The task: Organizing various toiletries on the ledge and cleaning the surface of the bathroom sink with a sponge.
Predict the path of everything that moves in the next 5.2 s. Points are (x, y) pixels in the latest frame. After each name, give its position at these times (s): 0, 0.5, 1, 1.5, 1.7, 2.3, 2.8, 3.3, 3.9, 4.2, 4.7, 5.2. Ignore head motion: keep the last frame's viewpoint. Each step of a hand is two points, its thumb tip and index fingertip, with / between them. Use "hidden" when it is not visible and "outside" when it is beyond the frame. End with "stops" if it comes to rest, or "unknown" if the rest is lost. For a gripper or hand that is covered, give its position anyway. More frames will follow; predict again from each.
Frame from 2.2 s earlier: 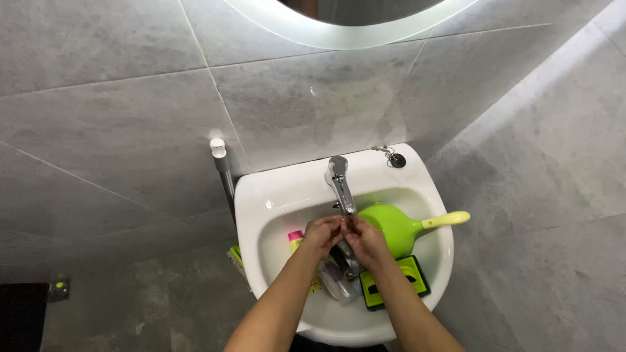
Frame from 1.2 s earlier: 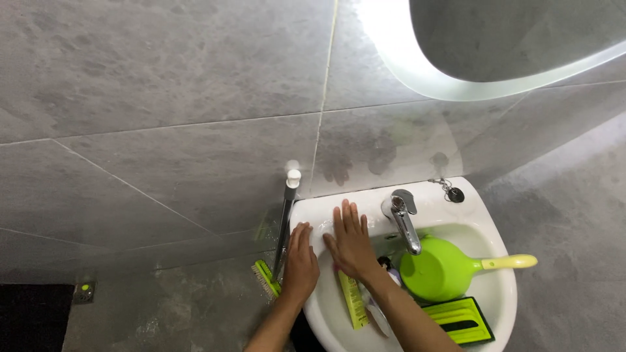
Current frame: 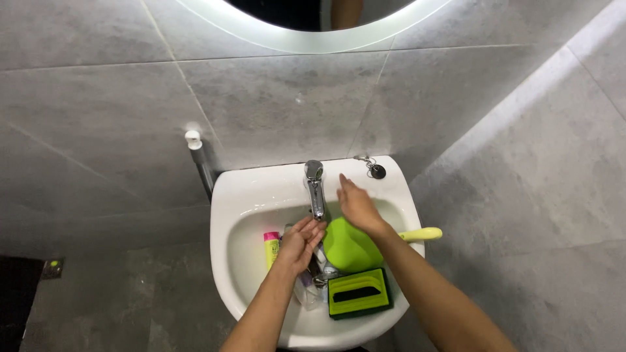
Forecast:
yellow-green tube with pink cap: (273, 254) (273, 254) (273, 254) (265, 252) (267, 264) (259, 321) (220, 223) (220, 157) (219, 147) (225, 153) (216, 150) (216, 150)
left hand: (310, 234)/(306, 218) (288, 250)/(292, 243) (275, 277)/(284, 275) (282, 285)/(282, 261) (292, 308)/(283, 284) (275, 333)/(281, 318) (238, 219)/(240, 227) (240, 181)/(238, 177) (236, 169)/(233, 166) (239, 179)/(233, 175) (270, 261)/(276, 258) (268, 268)/(272, 265)
right hand: (340, 193)/(338, 175) (330, 199)/(318, 170) (315, 214)/(307, 184) (331, 278)/(334, 267) (341, 290)/(342, 279) (296, 295)/(286, 288) (247, 253)/(251, 236) (234, 178)/(242, 176) (239, 172)/(246, 163) (250, 185)/(260, 171) (299, 278)/(311, 265) (288, 239)/(303, 234)

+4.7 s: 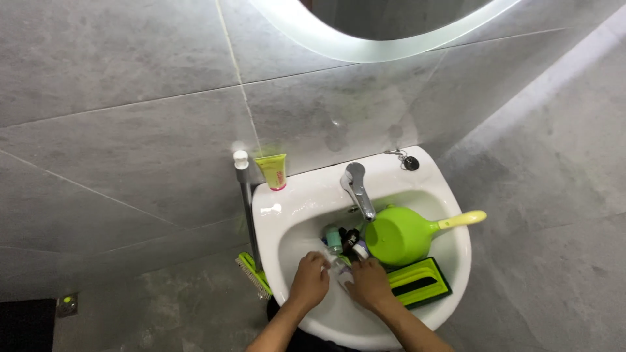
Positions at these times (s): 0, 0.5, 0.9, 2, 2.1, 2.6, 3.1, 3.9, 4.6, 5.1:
brown bottle with green cap: (351, 238) (351, 238) (350, 235) (341, 232) (341, 232) (334, 239) (328, 236) (305, 177) (299, 176) (293, 175)
left hand: (323, 273)/(328, 269) (325, 281)/(327, 277) (326, 284)/(329, 282) (327, 288)/(330, 288) (327, 285)/(331, 287) (324, 272)/(316, 246) (323, 253)/(332, 240) (291, 233)/(284, 203) (291, 233)/(285, 202) (309, 254)/(313, 239)
right hand: (349, 283)/(356, 268) (331, 247)/(343, 239) (344, 246)/(347, 244) (338, 238)/(350, 242) (335, 236)/(347, 243) (330, 235)/(335, 240) (332, 249)/(327, 237) (304, 192)/(309, 172) (308, 191)/(310, 174) (342, 248)/(341, 245)

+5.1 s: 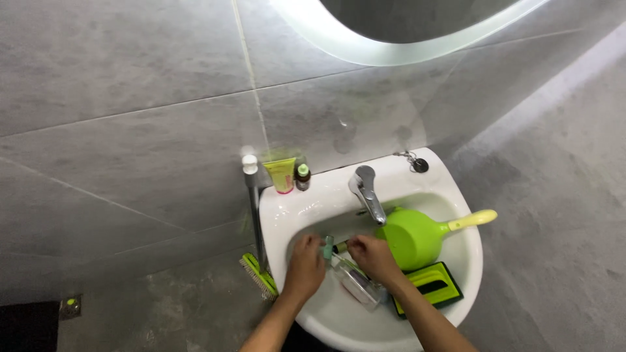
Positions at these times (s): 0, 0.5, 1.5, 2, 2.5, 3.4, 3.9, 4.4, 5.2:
mint green roll-on bottle: (327, 247) (330, 247) (342, 250) (349, 253) (337, 259) (331, 183) (323, 177) (318, 174) (318, 174)
left hand: (319, 258)/(322, 242) (322, 261)/(315, 244) (344, 272)/(334, 254) (360, 285)/(343, 229) (344, 287)/(329, 237) (308, 255)/(318, 243) (308, 261)/(317, 249) (322, 271)/(326, 262) (326, 296)/(328, 286)
right hand: (351, 252)/(350, 249) (365, 280)/(362, 276) (358, 239)/(349, 247) (356, 250)/(343, 241) (343, 266)/(338, 256) (327, 195)/(336, 185) (321, 194)/(327, 175) (359, 279)/(359, 280) (355, 250)/(350, 242)

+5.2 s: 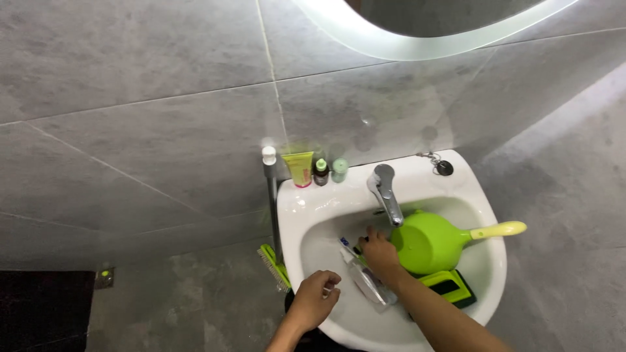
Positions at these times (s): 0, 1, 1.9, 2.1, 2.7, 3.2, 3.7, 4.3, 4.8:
pale blue deodorant bottle: hidden hidden (382, 266) (382, 266) (382, 266) hidden hidden (368, 299) (378, 256)
clear spray bottle: (369, 284) (360, 289) (355, 287) (352, 280) (353, 278) (346, 275) (341, 274) (347, 277) (350, 281)
left hand: (336, 293)/(338, 283) (349, 310)/(348, 277) (335, 298)/(346, 276) (333, 297)/(342, 277) (333, 297)/(347, 284) (335, 302)/(346, 276) (334, 305)/(350, 280) (341, 309)/(351, 279) (379, 265)/(372, 253)
right hand: (369, 249)/(365, 241) (392, 261)/(389, 254) (380, 284)/(382, 279) (368, 285)/(372, 277) (376, 282)/(377, 274) (367, 299)/(365, 270) (363, 300)/(360, 273) (379, 313)/(372, 303) (390, 263)/(383, 243)

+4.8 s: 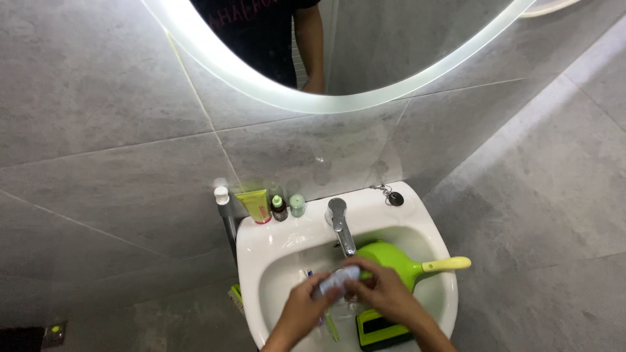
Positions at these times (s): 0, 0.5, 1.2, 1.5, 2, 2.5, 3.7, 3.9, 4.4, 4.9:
pale blue deodorant bottle: (339, 281) (328, 249) (321, 192) (323, 198) (324, 197) (324, 193) stops
left hand: (338, 288)/(334, 278) (318, 259)/(322, 249) (305, 276)/(314, 274) (306, 273)/(312, 272) (313, 261)/(319, 260) (319, 242)/(322, 237) (329, 314)/(330, 289) (327, 313)/(336, 291) (342, 281)/(343, 268) (343, 295)/(342, 273)
right hand: (348, 286)/(342, 268) (346, 241)/(340, 232) (330, 191)/(322, 176) (330, 197)/(323, 189) (336, 202)/(325, 190) (328, 189)/(323, 181) (374, 289)/(374, 279) (373, 295)/(371, 289) (366, 280)/(365, 270) (371, 291)/(368, 283)

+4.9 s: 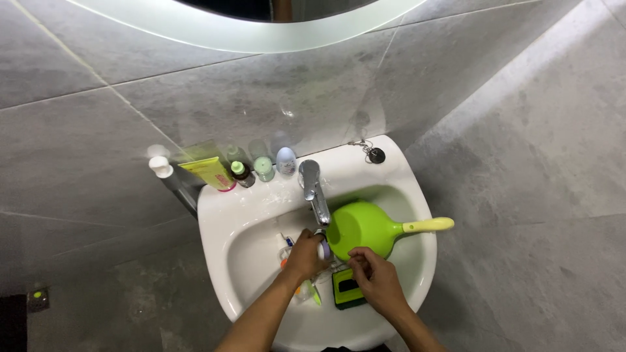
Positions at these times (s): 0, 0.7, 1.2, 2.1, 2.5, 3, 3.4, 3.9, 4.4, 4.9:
small purple jar with white lid: (324, 250) (316, 273) (360, 242) (338, 159) (323, 160) stops
clear spray bottle: (299, 284) (299, 284) (299, 284) (299, 284) (299, 284) (299, 284) (299, 284) (296, 288) (288, 288) (287, 290)
left hand: (325, 265)/(324, 242) (321, 272)/(320, 252) (330, 256)/(333, 237) (309, 278)/(308, 259) (304, 285)/(302, 268) (302, 270)/(305, 258) (302, 259)/(298, 239) (304, 279)/(277, 260) (299, 274)/(273, 270) (297, 286)/(272, 274)
right hand: (351, 268)/(348, 258) (320, 282)/(320, 258) (371, 236)/(353, 229) (335, 172)/(344, 156) (327, 175)/(325, 157) (349, 228)/(351, 218) (321, 301)/(318, 297) (324, 290)/(323, 288) (312, 262)/(309, 242) (310, 272)/(309, 265)

